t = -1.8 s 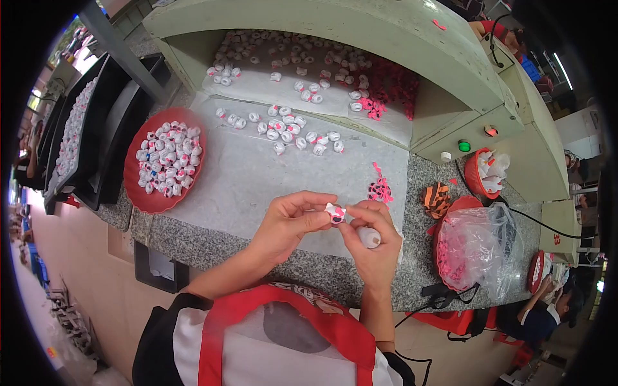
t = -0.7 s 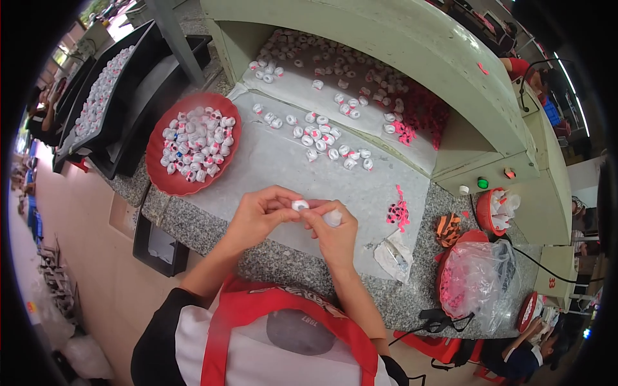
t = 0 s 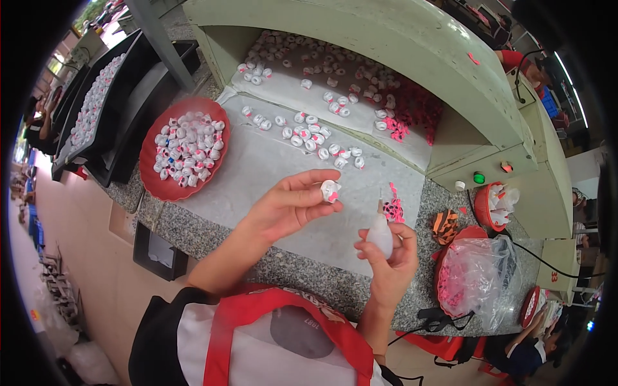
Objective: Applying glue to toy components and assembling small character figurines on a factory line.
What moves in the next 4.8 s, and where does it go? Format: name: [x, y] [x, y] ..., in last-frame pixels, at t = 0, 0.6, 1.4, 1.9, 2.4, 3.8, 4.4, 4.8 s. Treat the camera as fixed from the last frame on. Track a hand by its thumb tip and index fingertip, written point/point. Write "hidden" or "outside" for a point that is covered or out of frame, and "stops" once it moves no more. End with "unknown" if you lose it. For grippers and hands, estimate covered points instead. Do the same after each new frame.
translucent glue bottle: [380, 234] [382, 280] [383, 279] [376, 278] [382, 281] [391, 220] [407, 237] [386, 252]
white and pink toy figurine: [330, 191] [345, 217] [343, 216] [341, 215] [343, 216] [341, 225] [342, 217] [350, 226]
small pink and black toy part: hidden hidden hidden hidden hidden hidden [383, 221] [348, 233]
left hand: [320, 191]/[332, 176] [342, 229]/[342, 203] unknown
right hand: [368, 243]/[388, 226] [368, 274]/[383, 261] [368, 269]/[387, 258] [364, 269]/[381, 258] [367, 270]/[383, 260] [385, 220]/[394, 218] [387, 228]/[391, 224] [357, 237]/[365, 233]

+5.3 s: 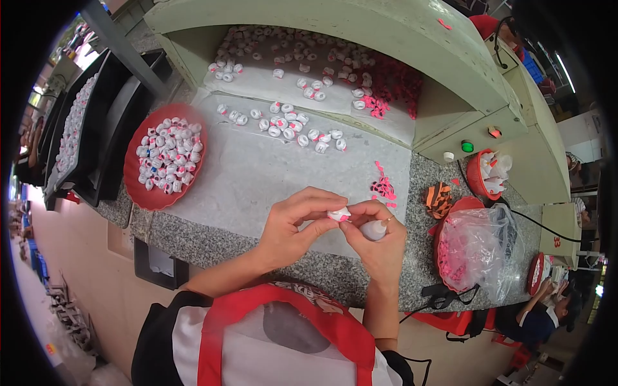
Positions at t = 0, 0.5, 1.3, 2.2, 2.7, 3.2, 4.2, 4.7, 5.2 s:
translucent glue bottle: [374, 230] [373, 224] [356, 224] [345, 219] [379, 256] [372, 259] [368, 260] [377, 262] [396, 248]
white and pink toy figurine: [339, 214] [336, 211] [321, 220] hidden hidden hidden hidden hidden hidden
white and pink toy figurine: [222, 109] [222, 109] [222, 109] [272, 154] [322, 201] stops
left hand: [331, 223]/[341, 200] [330, 217]/[337, 199] [312, 229]/[315, 211] [232, 114]/[231, 105] [324, 216]/[324, 185] [321, 215]/[319, 188] [319, 214]/[320, 189] stops
right hand: [345, 222]/[352, 209] [341, 222]/[347, 210] [324, 224]/[330, 212] [325, 217]/[339, 197] [373, 249]/[390, 232] [357, 253]/[370, 240] [354, 254]/[367, 242] [362, 253]/[377, 241] [389, 244]/[394, 234]

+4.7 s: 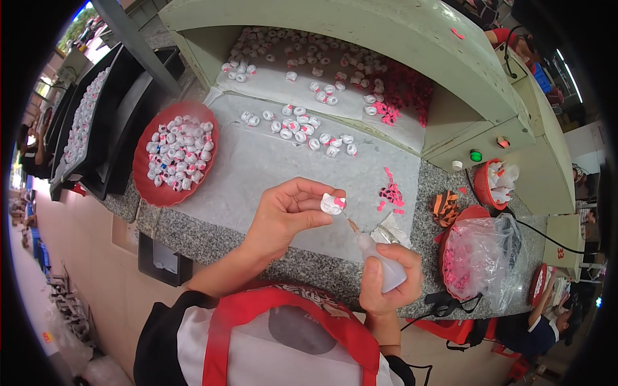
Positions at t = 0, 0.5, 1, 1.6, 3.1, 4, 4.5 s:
translucent glue bottle: [384, 266] [403, 254] [387, 204] [379, 230] [330, 212] [357, 231] [365, 228]
white and pink toy figurine: [333, 204] [330, 203] [337, 210] [341, 208] [288, 201] hidden hidden
white and pink toy figurine: [246, 117] [246, 117] [246, 117] [246, 117] [246, 117] [283, 153] [315, 185]
left hand: [326, 219]/[330, 191] [324, 218]/[328, 191] [329, 222]/[333, 200] [334, 220]/[339, 199] [286, 206]/[284, 193] [231, 108]/[227, 109] [311, 191]/[317, 166]
right hand: [370, 257]/[385, 246] [397, 249]/[401, 239] [380, 205]/[391, 202] [347, 220]/[354, 216] [298, 209]/[302, 202] [333, 221]/[338, 214] [341, 215]/[344, 205]

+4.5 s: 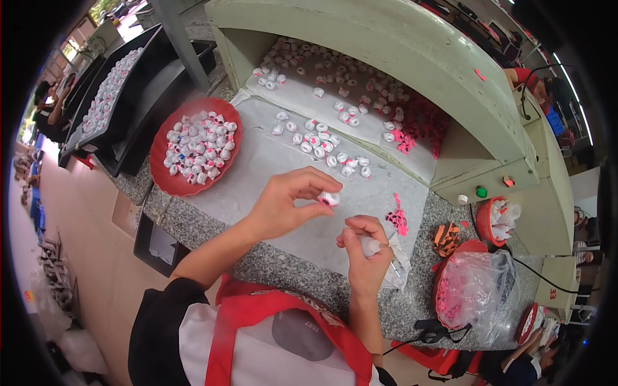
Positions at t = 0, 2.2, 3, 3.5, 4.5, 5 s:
translucent glue bottle: [369, 246] [377, 246] [395, 292] [389, 286] [386, 292] [391, 295]
white and pink toy figurine: [329, 199] [356, 222] [355, 223] stops
left hand: [324, 204]/[333, 181] [335, 222]/[346, 210] [347, 234]/[357, 204] [349, 233]/[355, 209] [343, 236]/[352, 212] [341, 238]/[348, 210]
right hand: [348, 231]/[352, 222] [362, 240]/[382, 227] [386, 287]/[402, 274] [379, 277]/[392, 267] [371, 279]/[389, 271] [378, 280]/[396, 273]

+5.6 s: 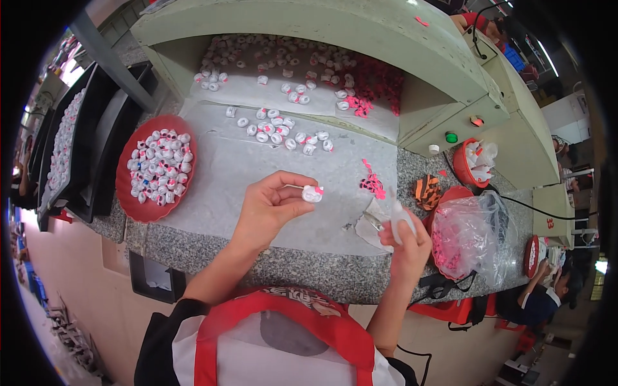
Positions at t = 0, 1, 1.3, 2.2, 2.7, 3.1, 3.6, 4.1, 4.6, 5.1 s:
translucent glue bottle: [401, 222] [370, 220] [341, 212] [337, 201] [339, 205] [346, 202] [346, 202] [341, 202] [348, 203] [375, 219]
white and pink toy figurine: [313, 194] [328, 200] [314, 194] [314, 189] [312, 192] [312, 193] [312, 195] [311, 195] [317, 195] hidden
left hand: [314, 210]/[315, 185] [324, 212]/[329, 189] [308, 203]/[314, 184] [307, 192]/[309, 179] [302, 191]/[299, 172] [302, 198]/[304, 191] [305, 202]/[305, 195] [305, 201]/[308, 193] [310, 198]/[310, 187] [219, 118]/[215, 107]
right hand: [397, 221]/[396, 215] [338, 211]/[344, 207] [324, 206]/[330, 195] [323, 197]/[326, 194] [321, 203]/[324, 188] [325, 199]/[324, 195] [326, 198]/[323, 197] [322, 197]/[320, 195] [327, 201]/[329, 197] [349, 209]/[352, 209]

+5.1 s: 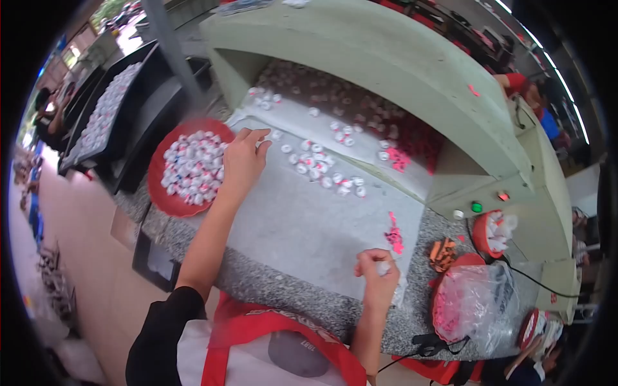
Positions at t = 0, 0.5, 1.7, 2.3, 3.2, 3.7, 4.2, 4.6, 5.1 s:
translucent glue bottle: [383, 268] [368, 269] [393, 263] [386, 304] [386, 299] [390, 305] [384, 301] [405, 301] [387, 294]
white and pink toy figurine: [276, 135] [273, 152] [333, 226] [357, 238] [360, 237] [358, 236] [356, 237] [358, 235] [376, 254]
left hand: [258, 142]/[256, 130] [270, 152]/[274, 140] [332, 235]/[336, 209] [352, 250]/[358, 222] [353, 248]/[361, 224] [351, 248]/[361, 223] [350, 248]/[360, 224] [352, 248]/[359, 221] [368, 263]/[375, 241]
right hand: [361, 255]/[364, 255] [354, 264]/[365, 256] [387, 261]/[405, 247] [374, 297]/[390, 287] [375, 290]/[388, 281] [378, 293]/[391, 286] [372, 291]/[384, 282] [400, 291]/[413, 280] [389, 285]/[393, 284]

